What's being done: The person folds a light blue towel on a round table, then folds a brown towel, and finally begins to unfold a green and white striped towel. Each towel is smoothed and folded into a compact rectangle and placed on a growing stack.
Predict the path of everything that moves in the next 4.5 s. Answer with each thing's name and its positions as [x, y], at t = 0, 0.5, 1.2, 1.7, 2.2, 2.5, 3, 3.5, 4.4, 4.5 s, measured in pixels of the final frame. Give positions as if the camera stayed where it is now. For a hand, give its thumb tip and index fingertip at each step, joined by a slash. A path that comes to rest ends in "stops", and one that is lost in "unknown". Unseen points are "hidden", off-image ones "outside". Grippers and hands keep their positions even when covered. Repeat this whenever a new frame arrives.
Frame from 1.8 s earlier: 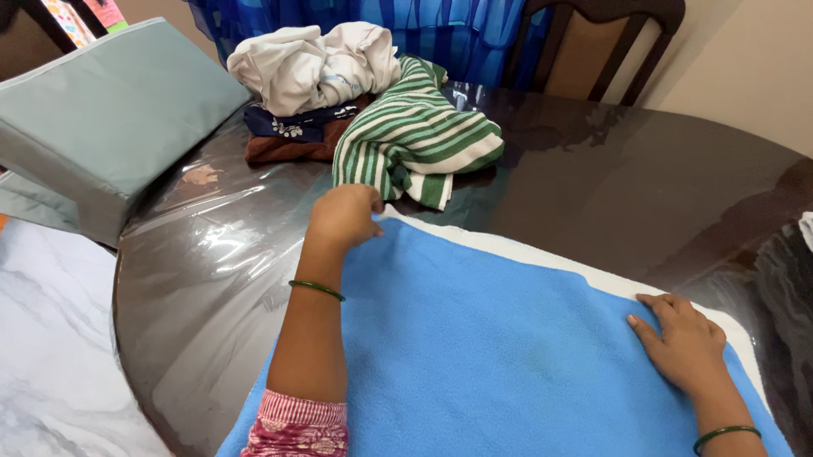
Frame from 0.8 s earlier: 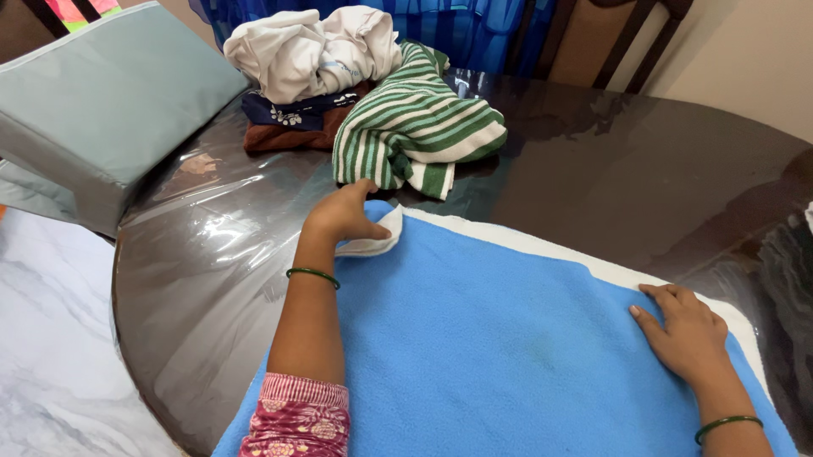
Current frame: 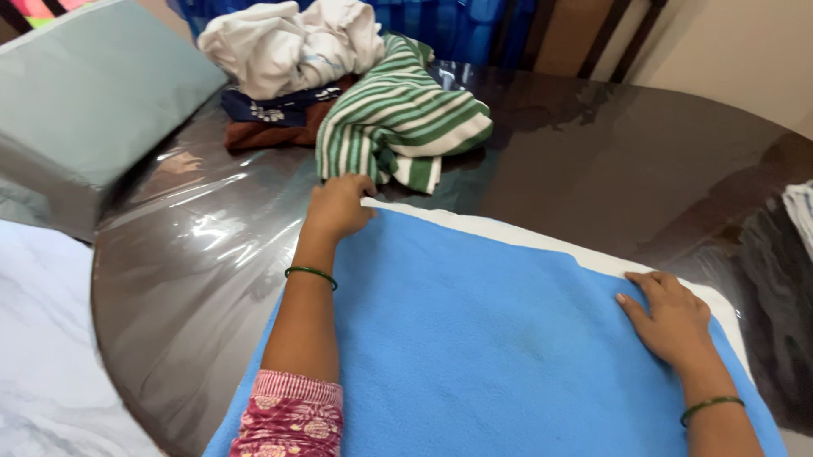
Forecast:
light blue towel: [489, 345] [489, 358] [486, 385] [514, 388] [494, 361] [490, 347] [485, 348] [513, 350] [495, 385] [485, 384]
left hand: [371, 215]/[370, 198] [373, 235]/[371, 214] [375, 225]/[382, 208] [355, 219]/[363, 207] [285, 156]/[280, 152] [341, 180]/[334, 175] [334, 214]/[325, 187] [328, 189]/[316, 173] [364, 204]/[368, 180] [413, 252]/[413, 221]
right hand: [619, 297]/[628, 276] [659, 301]/[659, 288] [668, 299]/[672, 284] [755, 315]/[763, 312] outside [754, 262]/[776, 260] [721, 304]/[739, 287] [730, 315]/[728, 311] [713, 299]/[725, 301] [686, 304]/[712, 289]

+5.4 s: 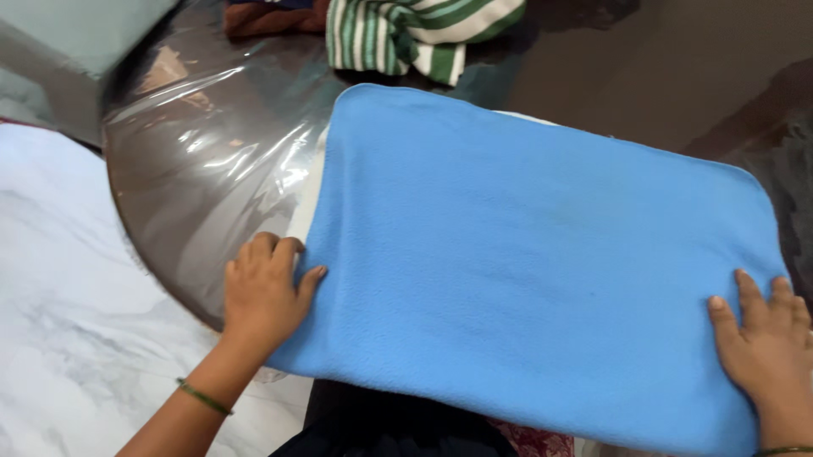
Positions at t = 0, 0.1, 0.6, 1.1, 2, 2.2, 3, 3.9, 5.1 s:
light blue towel: [533, 267] [530, 266] [522, 262] [514, 253] [509, 250] [508, 251] [505, 253] [503, 253] [514, 271]
left hand: [317, 272]/[298, 253] [319, 266]/[303, 256] [291, 263]/[272, 238] [491, 364]/[483, 297] [483, 294]/[486, 233] [438, 248]/[428, 188] [490, 176]/[468, 130] [470, 187]/[467, 139] [417, 143]/[378, 103]
right hand: [713, 305]/[744, 277] [711, 290]/[740, 268] [712, 277]/[740, 259] [480, 353]/[492, 292] [496, 303]/[508, 242] [557, 279]/[580, 227] [516, 199]/[535, 157] [580, 170]/[610, 131] [557, 176]/[574, 140]

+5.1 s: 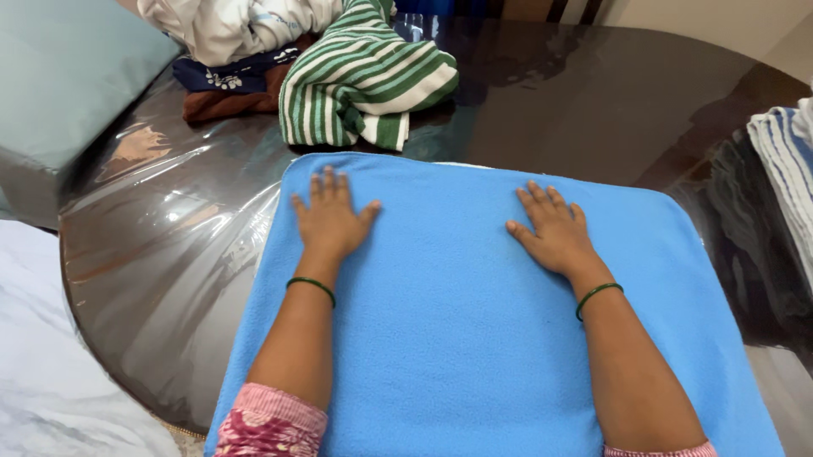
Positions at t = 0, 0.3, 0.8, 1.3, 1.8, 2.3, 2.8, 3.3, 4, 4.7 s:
light blue towel: [483, 317] [478, 311] [473, 304] [472, 287] [461, 288] [464, 300] [478, 297] [450, 296] [378, 300] [395, 302]
left hand: [380, 205]/[342, 172] [435, 234]/[424, 183] [377, 205]/[342, 174] [458, 331]/[443, 272] [470, 386]/[443, 314] [335, 361]/[303, 302] [476, 428]/[461, 345] [398, 342]/[419, 308] [299, 325]/[292, 266] [309, 208]/[286, 182]
right hand: [510, 225]/[522, 191] [477, 233]/[485, 192] [614, 220]/[651, 201] [526, 333]/[543, 284] [510, 373]/[531, 324] [689, 410]/[738, 383] [755, 419]/[784, 421] [625, 300]/[648, 268] [407, 389]/[404, 313] [431, 304]/[424, 261]

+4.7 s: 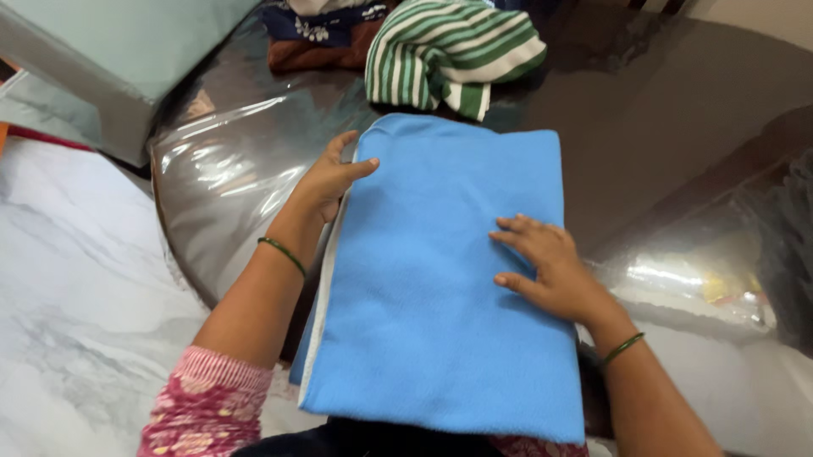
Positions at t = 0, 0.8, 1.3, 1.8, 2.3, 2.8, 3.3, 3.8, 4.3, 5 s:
light blue towel: [451, 273] [458, 265] [522, 263] [527, 258] [516, 248] [527, 241] [533, 250] [527, 243] [527, 245] [520, 262]
left hand: [376, 166]/[353, 137] [389, 147]/[400, 118] [451, 144]/[459, 112] [508, 190]/[512, 136] [485, 320]/[479, 249] [497, 366]/[506, 289] [494, 362]/[505, 285] [528, 347]/[532, 277] [534, 244]/[528, 192] [525, 193]/[525, 150]
right hand: [493, 279]/[489, 235] [549, 244]/[576, 197] [588, 269]/[610, 225] [557, 272]/[583, 215] [582, 265]/[612, 221] [597, 408]/[649, 337] [639, 444]/[645, 403] [543, 346]/[562, 284] [562, 275]/[580, 223] [534, 209]/[548, 169]

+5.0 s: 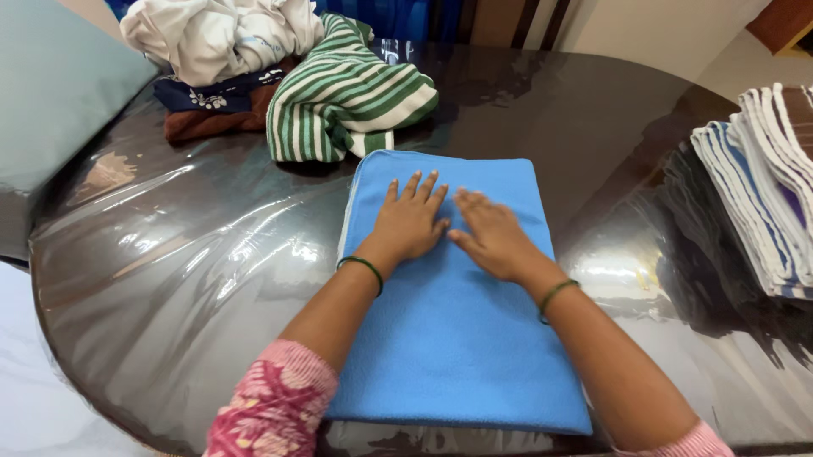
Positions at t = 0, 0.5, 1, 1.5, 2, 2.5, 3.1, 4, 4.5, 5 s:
left hand: [446, 224]/[439, 186] [425, 208]/[390, 171] [423, 211]/[402, 174] [425, 212]/[395, 175] [420, 210]/[382, 174] [490, 221]/[475, 181] [411, 174]/[378, 139] [418, 180]/[394, 139] [433, 238]/[413, 193] [412, 255]/[406, 208]
right hand: [456, 238]/[462, 199] [504, 214]/[527, 186] [444, 215]/[452, 171] [472, 192]/[493, 161] [493, 181]/[524, 161] [491, 184]/[525, 162] [494, 182]/[528, 157] [481, 186]/[513, 161] [470, 192]/[489, 160] [475, 198]/[484, 167]

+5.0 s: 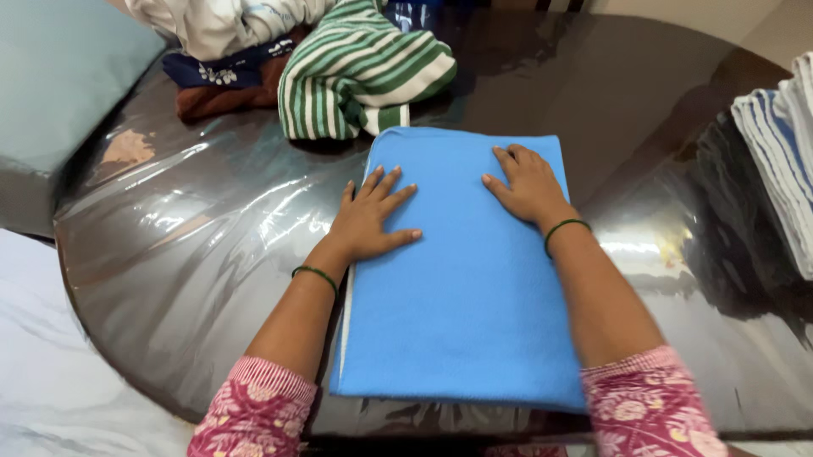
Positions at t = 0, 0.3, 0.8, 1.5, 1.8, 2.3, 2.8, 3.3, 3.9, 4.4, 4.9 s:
light blue towel: [460, 267] [465, 263] [458, 263] [473, 270] [470, 277] [480, 287] [480, 228] [475, 221] [471, 213] stops
left hand: [417, 237]/[412, 188] [409, 223]/[405, 185] [326, 272]/[375, 249] [348, 305]/[388, 259] [348, 335]/[392, 277] [374, 297]/[384, 277] [385, 255]/[379, 207] [380, 249]/[353, 183] [379, 244]/[363, 186] [482, 237]/[479, 171] [493, 251]/[482, 198]
right hand: [485, 177]/[495, 144] [530, 227]/[534, 189] [572, 291]/[547, 254] [567, 291]/[554, 283] [568, 303]/[553, 281] [581, 281]/[565, 268] [583, 253]/[587, 231] [572, 261]/[577, 219] [563, 245]/[584, 211] [562, 248]/[592, 213] [562, 233]/[603, 190]

